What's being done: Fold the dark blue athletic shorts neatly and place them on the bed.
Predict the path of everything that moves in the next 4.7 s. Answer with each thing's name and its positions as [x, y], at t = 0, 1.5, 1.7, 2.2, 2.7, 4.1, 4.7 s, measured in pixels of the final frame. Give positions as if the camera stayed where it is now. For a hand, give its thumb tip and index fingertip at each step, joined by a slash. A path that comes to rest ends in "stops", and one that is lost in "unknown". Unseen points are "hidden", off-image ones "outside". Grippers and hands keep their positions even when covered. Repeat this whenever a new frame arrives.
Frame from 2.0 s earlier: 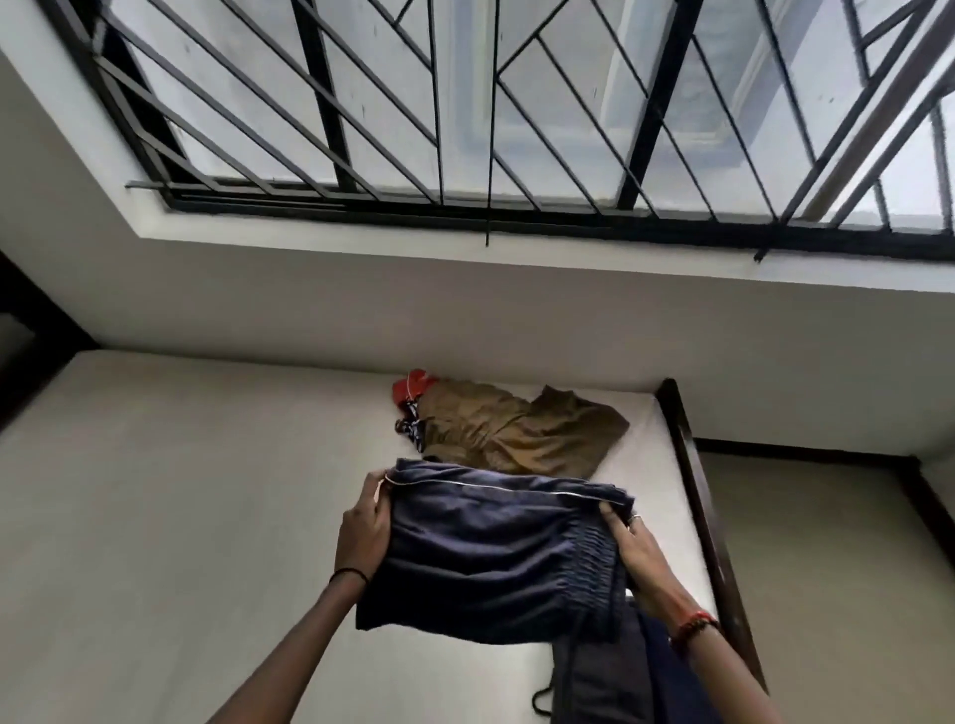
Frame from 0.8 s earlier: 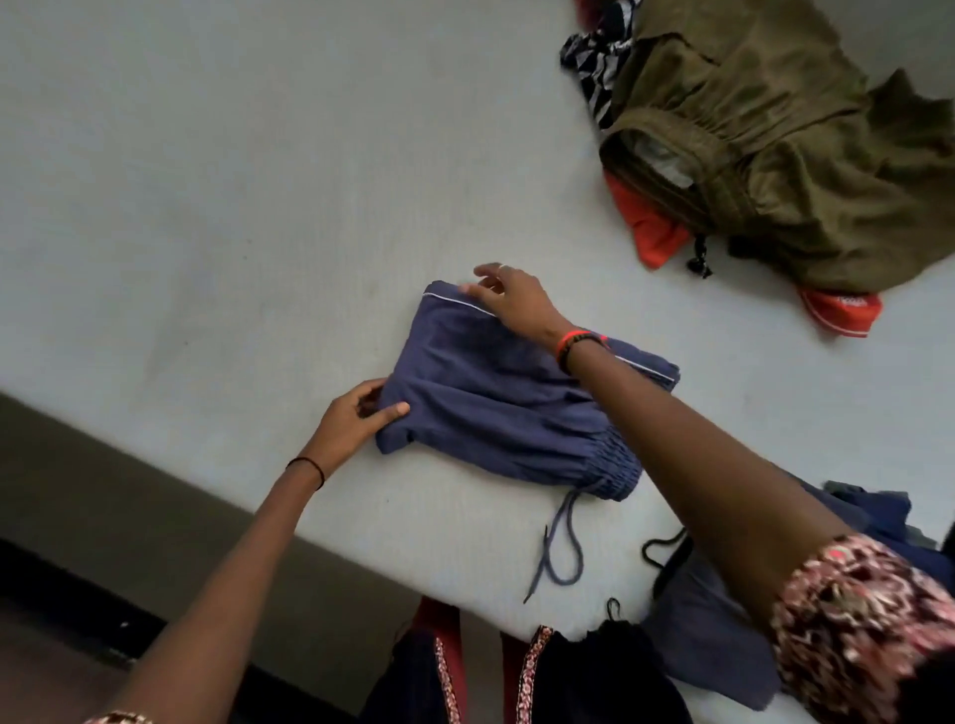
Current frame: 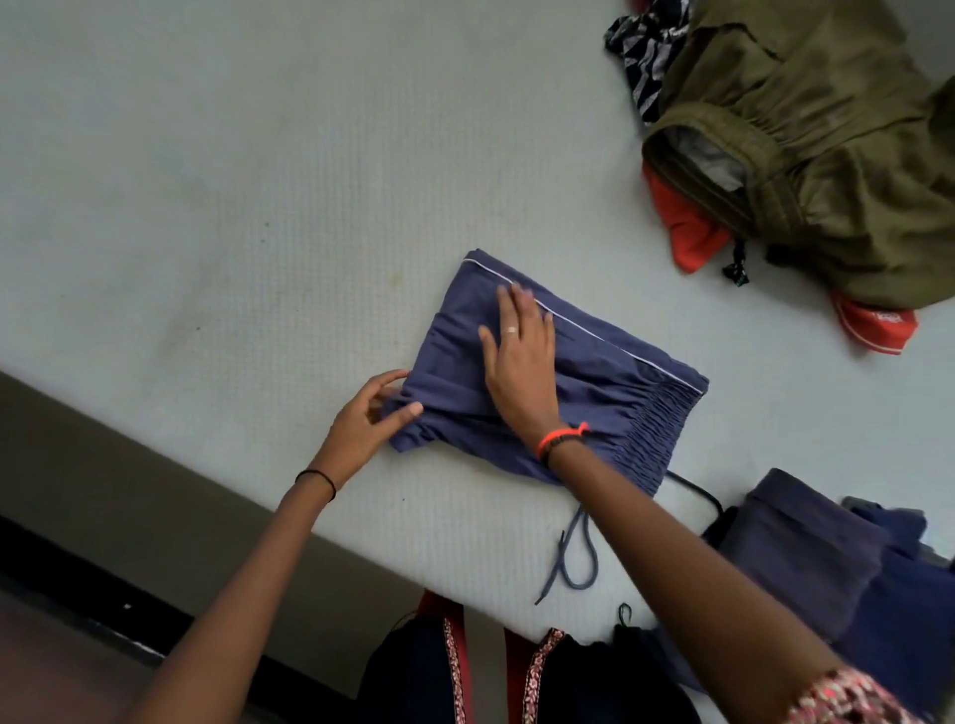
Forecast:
dark blue athletic shorts with white piping: [555, 376] [599, 390] [604, 384] [639, 414] [643, 431] [632, 425] [773, 511]
left hand: [416, 406]/[411, 374] [519, 445]/[517, 389] [599, 477]/[614, 391] [649, 523]/[646, 490] [602, 447]/[571, 405] [649, 393]/[610, 388] [775, 485]/[755, 484]
right hand: [488, 330]/[504, 290] [491, 337]/[532, 295] [602, 354]/[590, 324] [694, 382]/[702, 382] [693, 309]/[698, 299] [657, 413]/[675, 418] [839, 556]/[749, 501]

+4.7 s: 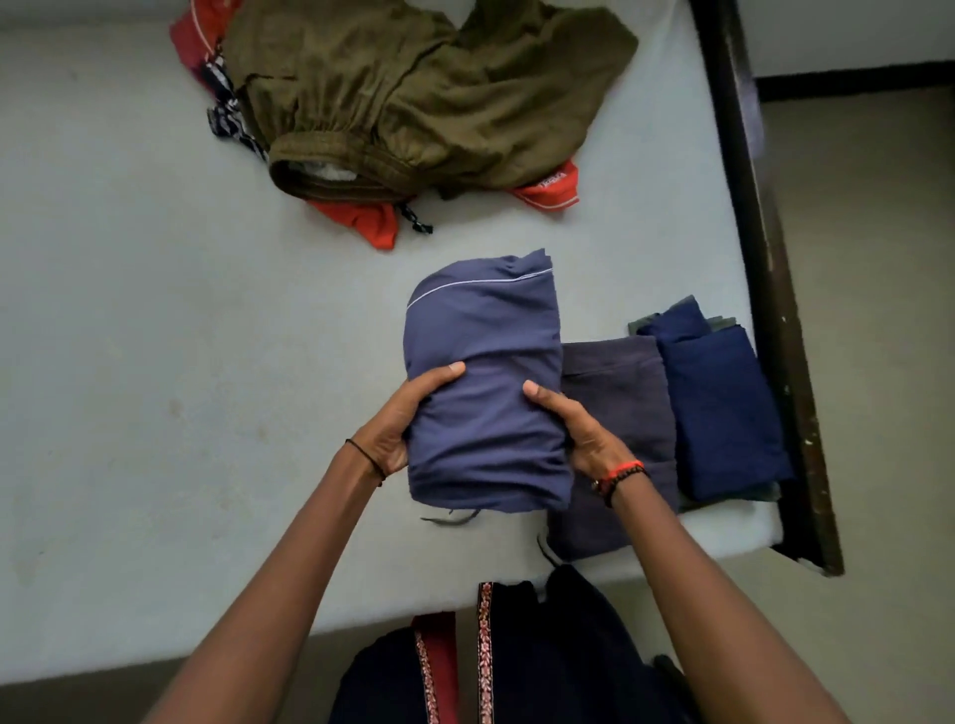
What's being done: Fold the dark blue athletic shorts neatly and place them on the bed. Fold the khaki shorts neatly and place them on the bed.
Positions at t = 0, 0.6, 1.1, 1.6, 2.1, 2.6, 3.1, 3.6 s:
dark blue athletic shorts with white piping: [486, 388] [622, 436] [624, 449] [632, 446] [614, 459] stops
khaki shorts: [418, 97] [418, 97] [418, 97] [418, 97] [418, 97] [434, 73] [431, 54] outside
left hand: [469, 370]/[483, 374] [614, 427]/[589, 416] [606, 441]/[550, 399] [633, 494]/[607, 402] [565, 385]/[561, 348] [306, 140]/[270, 92] [330, 108]/[307, 42] unknown
right hand: [516, 394]/[496, 389] [658, 469]/[644, 436] [656, 483]/[667, 448] [639, 359]/[624, 334] [625, 281]/[616, 281] [392, 145]/[391, 131] [313, 186]/[365, 138] outside

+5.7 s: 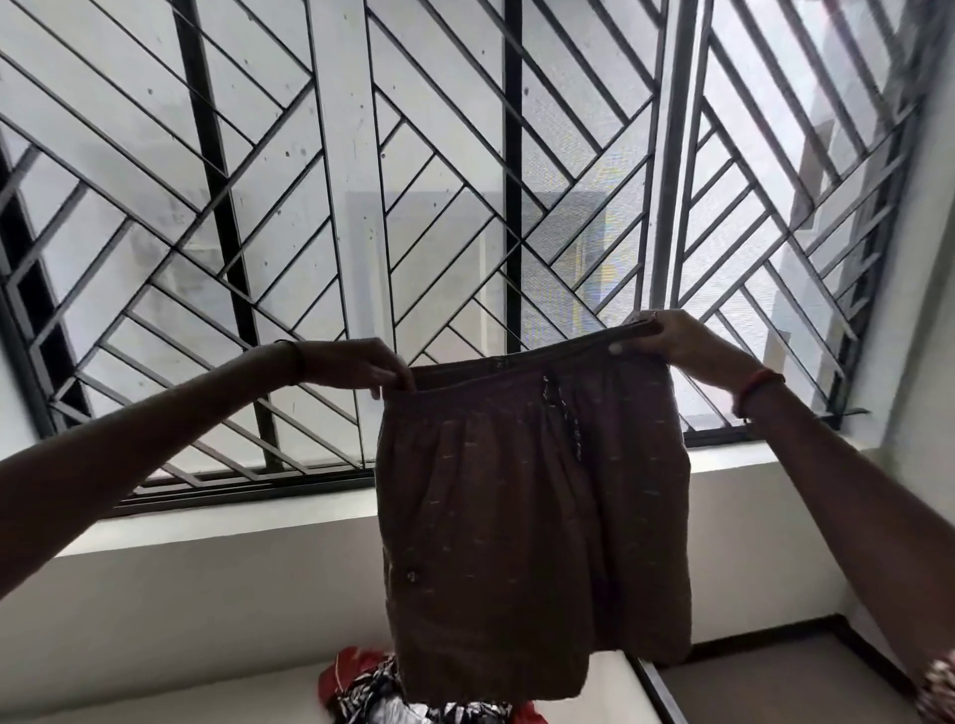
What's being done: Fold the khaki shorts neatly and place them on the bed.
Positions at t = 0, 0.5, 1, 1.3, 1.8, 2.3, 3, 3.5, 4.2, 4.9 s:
khaki shorts: [534, 515] [531, 526] [534, 537] [535, 526] [532, 501] [505, 564] [509, 600] [442, 685] outside outside
right hand: [608, 356]/[623, 350] [632, 385]/[637, 369] [655, 412]/[620, 376] [642, 397]/[645, 388] [664, 392]/[662, 371] [561, 421]/[570, 433] [492, 462]/[485, 456] [466, 558]/[455, 547] outside outside

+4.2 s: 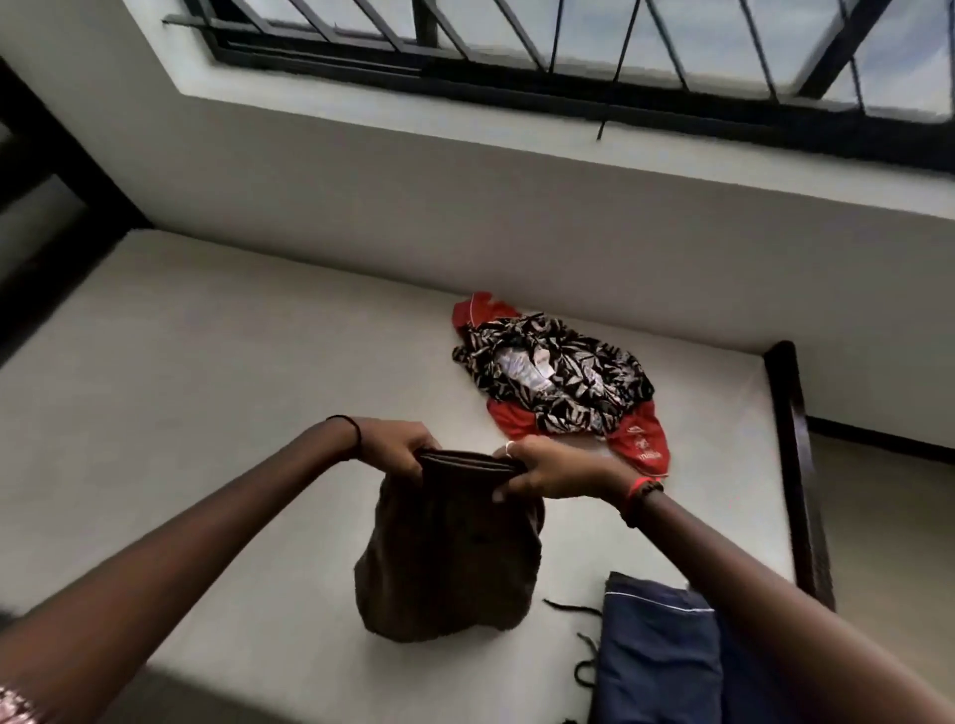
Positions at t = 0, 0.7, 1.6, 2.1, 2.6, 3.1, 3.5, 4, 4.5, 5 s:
khaki shorts: [451, 545] [403, 381] [420, 582] [407, 564] [413, 558] [416, 553] [406, 577] [410, 561] [407, 559] [404, 570]
left hand: [407, 473]/[421, 481] [349, 465]/[378, 448] outside [383, 614]/[378, 628] [391, 593]/[368, 560] [369, 634]/[399, 577] [376, 628]/[398, 588] [371, 533]/[367, 532] [371, 628]/[383, 634] [382, 561]/[382, 557]
right hand: [499, 497]/[498, 485] [444, 466]/[425, 431] outside [458, 610]/[451, 604] [451, 585]/[471, 552] [461, 635]/[453, 581] [462, 621]/[468, 626] [461, 522]/[465, 512] [441, 532]/[456, 511] [441, 563]/[459, 563]

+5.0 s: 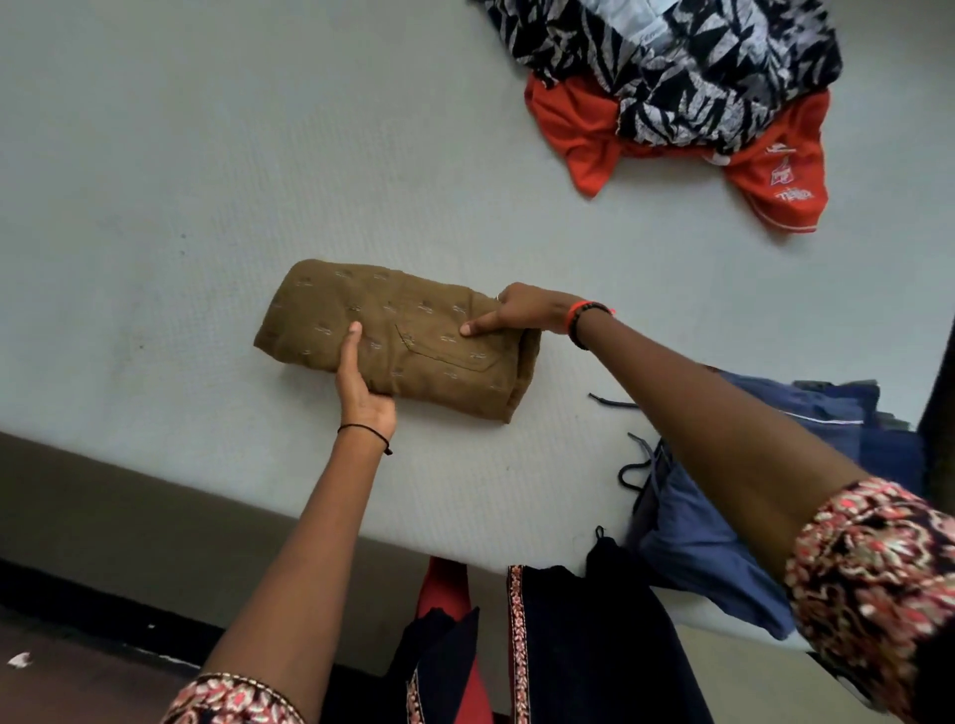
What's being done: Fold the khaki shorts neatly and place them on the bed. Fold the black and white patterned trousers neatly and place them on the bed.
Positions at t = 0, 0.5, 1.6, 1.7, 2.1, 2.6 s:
khaki shorts: [400, 337] [525, 373] [952, 294] [954, 296] outside outside
black and white patterned trousers: [671, 63] [671, 63] [671, 63] [671, 63] [671, 63] [692, 2]
left hand: [366, 323]/[366, 317] [502, 307]/[496, 302] [872, 343]/[837, 319] [869, 346]/[837, 323] [829, 296]/[831, 299] [684, 105]/[709, 57]
right hand: [459, 331]/[483, 331] [554, 436]/[543, 420] [918, 371]/[934, 365] [913, 373]/[938, 372] outside [752, 140]/[772, 82]

